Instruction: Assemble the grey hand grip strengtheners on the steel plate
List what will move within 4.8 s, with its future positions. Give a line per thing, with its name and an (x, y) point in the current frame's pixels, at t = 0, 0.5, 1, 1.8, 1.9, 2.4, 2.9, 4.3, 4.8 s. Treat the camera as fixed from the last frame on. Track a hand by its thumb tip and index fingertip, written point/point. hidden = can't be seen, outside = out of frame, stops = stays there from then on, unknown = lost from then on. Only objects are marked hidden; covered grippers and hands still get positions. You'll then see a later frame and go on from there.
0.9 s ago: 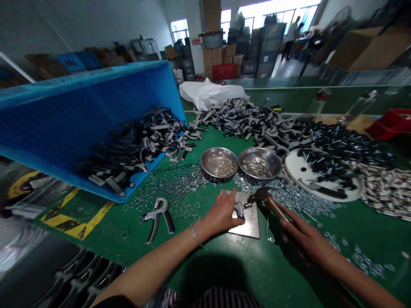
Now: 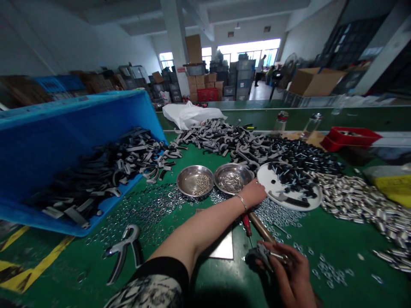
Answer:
grey and black grip handle with spring: (265, 257) (251, 278) (212, 280) (220, 288) (220, 284) (210, 245) (210, 245) (217, 241) (217, 242)
grey and black hooked grip handle: hidden (229, 223) (202, 256) (217, 254) (217, 247) (206, 229) (206, 229) (211, 224) (212, 223)
left hand: (265, 194)/(263, 197) (231, 209)/(232, 208) (193, 243)/(196, 250) (207, 264)/(207, 262) (208, 255)/(209, 253) (224, 184)/(225, 185) (226, 182)/(228, 180) (213, 242)/(214, 229) (209, 240)/(214, 230)
right hand: (273, 255)/(273, 242) (251, 245)/(246, 251) (197, 250)/(204, 257) (205, 259)/(202, 257) (207, 252)/(204, 250) (235, 183)/(236, 184) (233, 180)/(233, 178) (223, 223)/(223, 227) (221, 220)/(225, 229)

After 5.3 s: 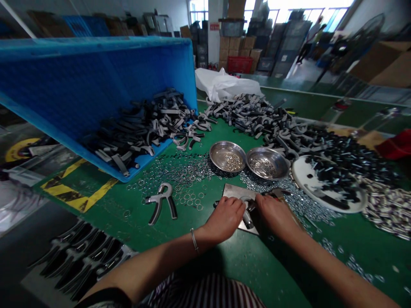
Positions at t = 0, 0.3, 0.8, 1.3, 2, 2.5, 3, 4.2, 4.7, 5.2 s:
wooden-handled claw hammer: (302, 231) (304, 229) (292, 230) (298, 235) (329, 235) stops
red-handled screwdriver: (279, 212) (279, 212) (279, 212) (281, 208) (282, 204) (268, 194) (252, 193) hidden hidden (280, 202)
grey and black grip handle with spring: (245, 218) (246, 218) (245, 218) (246, 215) (239, 208) (238, 207) (238, 208) (236, 213) (236, 215) (235, 217)
grey and black hooked grip handle: (242, 201) (244, 201) (244, 198) (245, 201) (253, 218) (250, 220) (251, 227) (250, 216) stops
left hand: (242, 215)/(247, 207) (242, 216)/(247, 207) (244, 218)/(248, 208) (245, 216)/(243, 190) (244, 218)/(240, 205) (244, 216)/(242, 201) (243, 215)/(241, 202) unknown
right hand: (260, 204)/(258, 207) (282, 212)/(288, 215) (284, 225)/(281, 225) (289, 222)/(286, 234) (281, 210)/(286, 211) (260, 192)/(261, 196) (246, 194)/(250, 196) (236, 160)/(235, 163) (253, 181)/(253, 183) (259, 202)/(259, 206)

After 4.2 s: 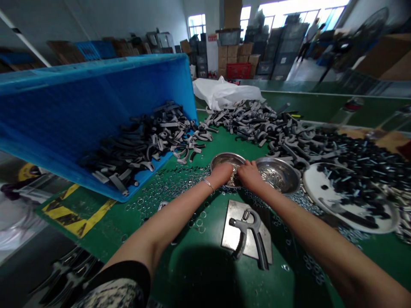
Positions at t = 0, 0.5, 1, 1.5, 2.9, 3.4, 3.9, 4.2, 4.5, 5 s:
wooden-handled claw hammer: (361, 280) (361, 280) (361, 280) (361, 280) (361, 280) (361, 280) (361, 263) (323, 272) (304, 261) (324, 276)
right hand: (238, 174)/(238, 176) (259, 200)/(258, 201) (267, 227)/(268, 229) (258, 229)/(256, 229) (273, 244)/(256, 225) (278, 243)/(260, 228) (348, 260)/(361, 274) (312, 273)/(306, 269) (291, 252)/(290, 262) (314, 262)/(303, 268)

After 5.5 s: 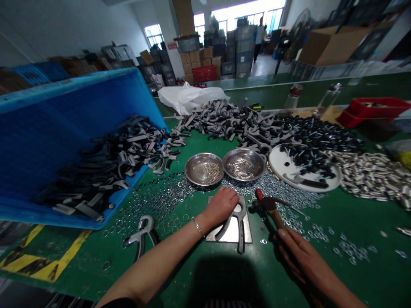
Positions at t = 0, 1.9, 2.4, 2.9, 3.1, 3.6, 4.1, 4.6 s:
wooden-handled claw hammer: (286, 237) (283, 253) (287, 257) stops
grey and black short grip handle: hidden hidden (170, 160) (199, 191) (235, 187) (234, 185) (204, 235) (207, 241)
steel coil spring: hidden hidden hidden hidden (343, 195) (304, 217) (244, 233) (230, 246)
left hand: (238, 202)/(236, 204) (163, 173)/(162, 171) (174, 160)/(169, 161) (210, 195)/(210, 195) (228, 189)/(230, 189) (227, 188)/(229, 188) (220, 235)/(223, 237) (226, 245)/(228, 243)
right hand: (278, 231)/(274, 236) (276, 246)/(286, 253) (328, 173)/(329, 178) (352, 181)/(359, 191) (341, 198)/(344, 202) (308, 216)/(302, 212) (238, 234)/(244, 235) (233, 248)/(234, 249)

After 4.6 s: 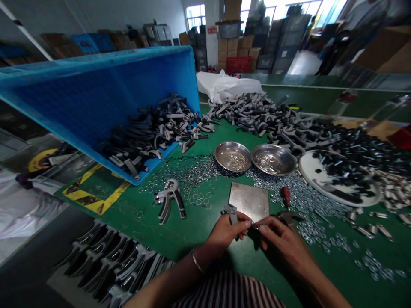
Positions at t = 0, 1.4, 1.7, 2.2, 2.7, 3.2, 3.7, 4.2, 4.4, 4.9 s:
grey and black short grip handle: (232, 216) (235, 220) (248, 239) (235, 216) (241, 217) (249, 237) (201, 215) (242, 205) (244, 208) (251, 211)
steel coil spring: (256, 226) (262, 226) (274, 214) (268, 220) (267, 218) (254, 218) (197, 205) (237, 194) (238, 195) (243, 196)
left hand: (253, 223)/(251, 223) (258, 227)/(256, 227) (265, 256)/(259, 261) (239, 223)/(241, 204) (248, 220)/(242, 206) (259, 257)/(260, 230) (203, 206)/(207, 211) (244, 195)/(245, 197) (247, 196)/(246, 197) (252, 198)/(251, 204)
right hand: (261, 227)/(258, 230) (264, 228)/(258, 225) (273, 216)/(269, 209) (267, 221)/(267, 217) (264, 219)/(265, 216) (250, 217)/(250, 220) (214, 186)/(215, 188) (250, 203)/(243, 204) (252, 206)/(249, 208) (268, 221)/(259, 207)

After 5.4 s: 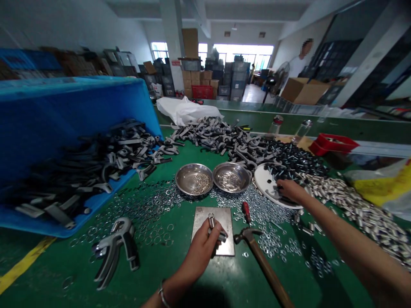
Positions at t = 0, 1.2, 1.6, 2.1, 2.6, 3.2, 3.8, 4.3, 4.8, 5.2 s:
wooden-handled claw hammer: (266, 268) (266, 268) (266, 268) (266, 268) (266, 268) (266, 268) (266, 268) (267, 267) (268, 261) (265, 255)
grey and black short grip handle: (219, 234) (212, 241) (213, 243) (204, 249) (204, 247) (208, 246) (214, 254) (213, 226) (208, 222) (212, 223)
steel coil spring: (211, 222) (208, 229) (210, 236) (199, 232) (197, 233) (202, 228) (210, 241) (216, 227) (221, 218) (221, 217)
black adjustment knob screw: (280, 188) (218, 248) (217, 249) (211, 254) (211, 253) (213, 249) (217, 258) hidden hidden hidden
left hand: (223, 223)/(223, 230) (211, 235)/(211, 238) (212, 241)/(213, 244) (202, 239)/(203, 243) (197, 239)/(201, 243) (205, 236)/(208, 238) (213, 244)/(216, 246) (227, 213)/(224, 208) (230, 178)/(230, 179) (218, 208)/(217, 209)
right hand: (278, 184)/(280, 184) (220, 250)/(220, 256) (221, 239)/(213, 268) (208, 259)/(212, 265) (205, 261)/(212, 267) (206, 261)/(214, 260) (217, 253)/(217, 272) (255, 261)/(250, 257) (265, 267)/(264, 260) (262, 245)/(259, 257)

